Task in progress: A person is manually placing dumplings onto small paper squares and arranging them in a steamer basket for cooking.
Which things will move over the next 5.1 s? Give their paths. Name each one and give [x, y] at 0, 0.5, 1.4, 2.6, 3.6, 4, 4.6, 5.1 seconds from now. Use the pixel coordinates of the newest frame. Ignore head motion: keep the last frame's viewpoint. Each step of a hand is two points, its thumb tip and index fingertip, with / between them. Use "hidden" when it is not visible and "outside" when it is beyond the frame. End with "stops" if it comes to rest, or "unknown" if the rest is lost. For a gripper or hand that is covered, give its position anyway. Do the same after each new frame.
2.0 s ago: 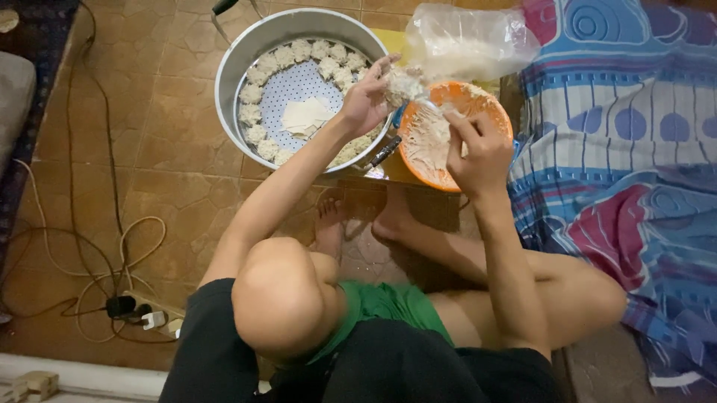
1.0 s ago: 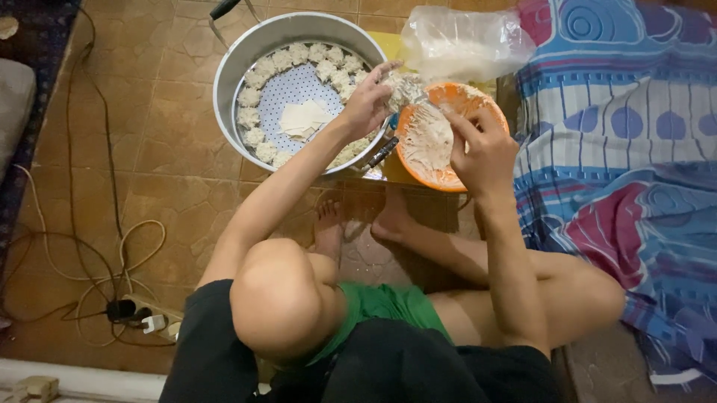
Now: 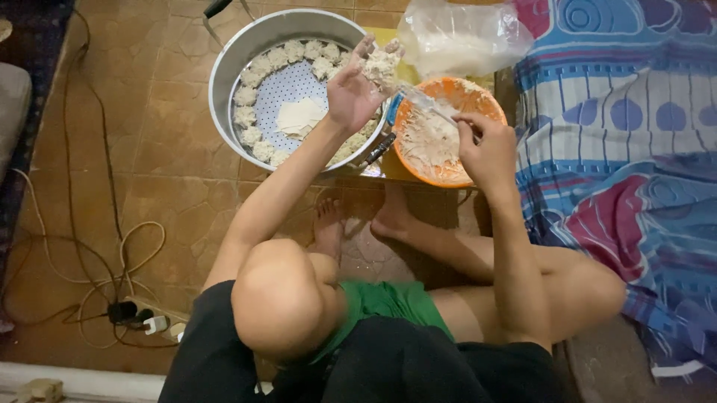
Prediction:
metal fork: [437, 110] [435, 113] [450, 108] [436, 115] [442, 112] [454, 117] [443, 126] [456, 113]
dumpling of pale filling: [380, 68] [393, 74] [403, 80] [395, 66] [400, 77] [385, 73] [391, 82] [392, 79]
left hand: [362, 70]/[372, 33] [375, 76]/[383, 39] [372, 73]/[392, 45] [370, 64]/[376, 39] [384, 88]/[399, 57] [364, 66]/[382, 50] [378, 72]/[396, 56] [375, 71]/[395, 58]
right hand: [462, 127]/[458, 118] [461, 128]/[454, 120] [471, 122]/[463, 116] [463, 130]/[454, 127] [470, 127]/[459, 122] [482, 132]/[474, 124] [458, 135]/[455, 130] [475, 127]/[471, 121]

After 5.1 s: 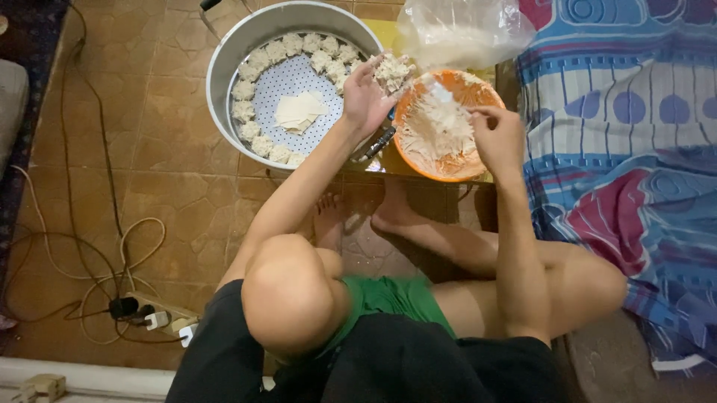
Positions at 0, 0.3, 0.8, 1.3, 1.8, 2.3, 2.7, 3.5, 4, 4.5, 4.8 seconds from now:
metal fork: [457, 104] [438, 92] [428, 94] [444, 91] [445, 90] [449, 106] [450, 106] [483, 88] [435, 95] [438, 86] [450, 86]
dumpling of pale filling: [391, 71] [394, 67] [397, 65] [397, 62] [405, 73] [411, 103] [410, 104] [400, 77] [393, 61] stops
left hand: [374, 62]/[394, 49] [371, 62]/[388, 46] [378, 61]/[394, 43] [379, 58]/[399, 42] [393, 67]/[410, 52] [399, 74]/[426, 86] [397, 75]/[423, 92] [384, 61]/[405, 59] [370, 57]/[385, 38] [363, 51]/[389, 45] [364, 57]/[381, 48]
right hand: [477, 118]/[472, 112] [457, 113]/[448, 99] [454, 121]/[442, 106] [474, 115]/[463, 99] [486, 112]/[472, 96] [493, 120]/[477, 105] [494, 123]/[480, 105] [515, 111]/[508, 92] [466, 115]/[454, 103] [473, 108]/[459, 96] [479, 105]/[467, 93]

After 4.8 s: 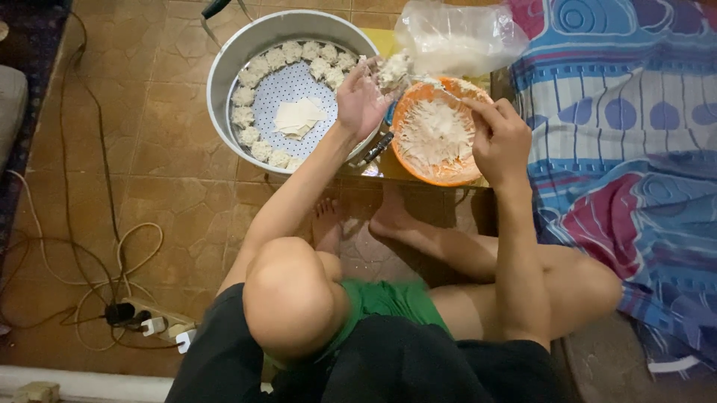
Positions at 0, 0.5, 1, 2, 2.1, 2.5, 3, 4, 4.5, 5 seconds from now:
metal fork: [448, 94] [425, 96] [433, 93] [442, 88] [438, 91] [442, 90] [441, 91] [425, 102] [442, 88] [448, 88]
dumpling of pale filling: [394, 69] [390, 64] [388, 68] [390, 74] [393, 74] [394, 78] [393, 79] [399, 77] [406, 77] [407, 82]
left hand: [365, 66]/[382, 57] [363, 64]/[385, 46] [355, 65]/[377, 51] [367, 60]/[393, 50] [368, 63]/[393, 50] [370, 62]/[397, 55] [374, 65]/[399, 54] [363, 59]/[399, 54] [368, 59]/[404, 57] [370, 61]/[407, 60]
right hand: [477, 113]/[465, 101] [455, 120]/[442, 105] [463, 116]/[451, 104] [469, 114]/[459, 97] [466, 117]/[454, 101] [471, 113]/[459, 98] [467, 117]/[457, 102] [452, 121]/[439, 105] [464, 111]/[454, 95] [472, 112]/[462, 97]

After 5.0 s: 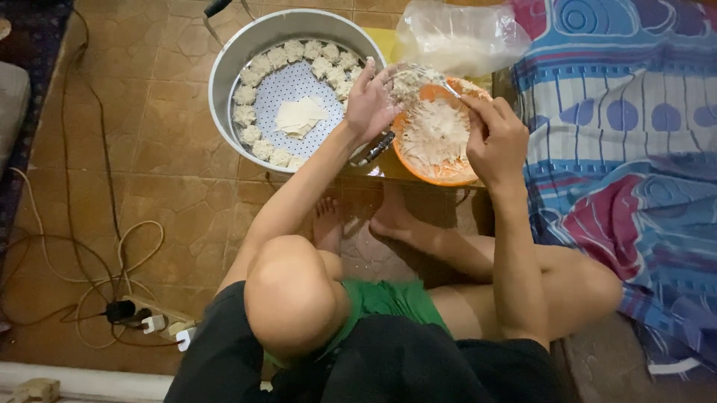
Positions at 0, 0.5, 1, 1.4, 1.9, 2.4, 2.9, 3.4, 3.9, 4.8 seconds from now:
metal fork: [450, 88] [427, 103] [433, 97] [426, 106] [432, 99] [466, 123] [443, 129] [443, 127] [442, 131] [452, 97]
dumpling of pale filling: [409, 83] [394, 70] [383, 79] [389, 77] [389, 69] [381, 74] [388, 81] [389, 82] [390, 81] [395, 78]
left hand: [372, 61]/[409, 61] [353, 62]/[389, 49] [356, 65]/[376, 57] [356, 65]/[382, 47] [358, 65]/[381, 48] [352, 63]/[379, 53] [362, 64]/[388, 61] [366, 64]/[387, 58] [369, 65]/[385, 59] [373, 65]/[392, 57]
right hand: [473, 113]/[464, 98] [454, 124]/[444, 112] [461, 121]/[451, 107] [451, 124]/[442, 114] [458, 122]/[448, 109] [483, 132]/[480, 124] [458, 135]/[457, 131] [467, 134]/[462, 131] [467, 143]/[470, 131] [475, 119]/[472, 111]

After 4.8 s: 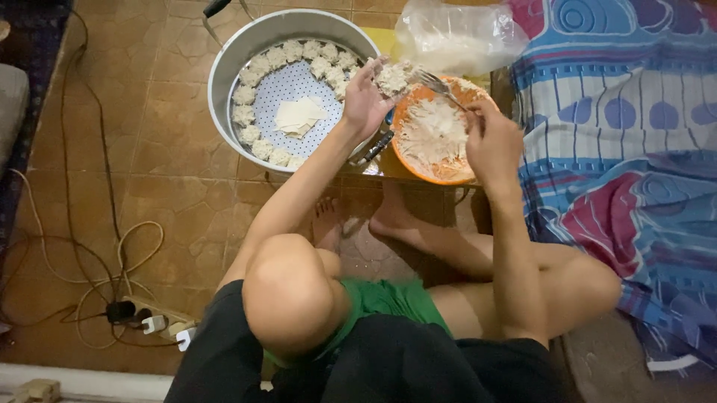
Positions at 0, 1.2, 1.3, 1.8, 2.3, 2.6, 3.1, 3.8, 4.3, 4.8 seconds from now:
metal fork: [450, 96] [428, 101] [435, 98] [443, 96] [437, 95] [432, 99] [440, 95] [453, 86] [468, 126] [453, 124]
left hand: [372, 65]/[390, 56] [387, 77]/[392, 52] [388, 80]/[393, 52] [388, 83]/[394, 55] [390, 78]/[396, 55] [385, 77]/[394, 55] [386, 79]/[394, 52] [372, 70]/[388, 51] [379, 74]/[388, 50] [384, 76]/[396, 57]
right hand: [473, 118]/[470, 110] [457, 121]/[443, 104] [463, 119]/[451, 102] [470, 114]/[457, 97] [464, 117]/[449, 95] [462, 122]/[446, 102] [469, 119]/[453, 97] [483, 110]/[468, 92] [485, 133]/[489, 132] [471, 133]/[471, 125]

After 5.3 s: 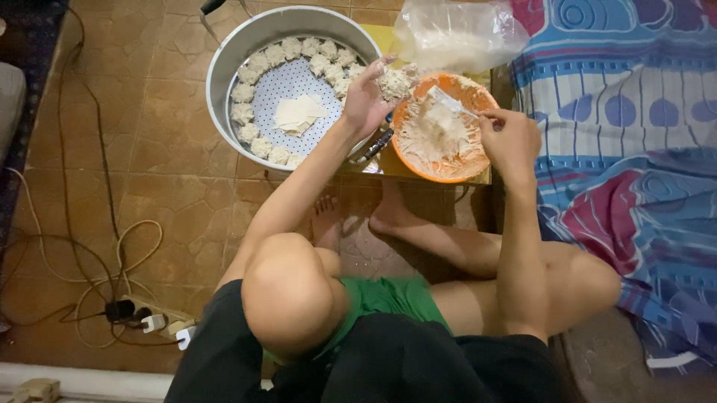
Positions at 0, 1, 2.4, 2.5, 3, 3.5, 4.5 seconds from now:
metal fork: [463, 109] [435, 86] [461, 80] [450, 87] [448, 91] [460, 80] [419, 101]
left hand: [383, 69]/[399, 54] [396, 72]/[407, 55] [389, 80]/[403, 55] [388, 72]/[406, 57] [392, 83]/[406, 58] [392, 72]/[409, 56] [374, 69]/[391, 47]
right hand: [484, 121]/[488, 116] [473, 115]/[455, 92] [491, 111]/[480, 89] [481, 113]/[465, 92] [485, 114]/[470, 96] [494, 114]/[481, 90] [443, 127]/[431, 111]

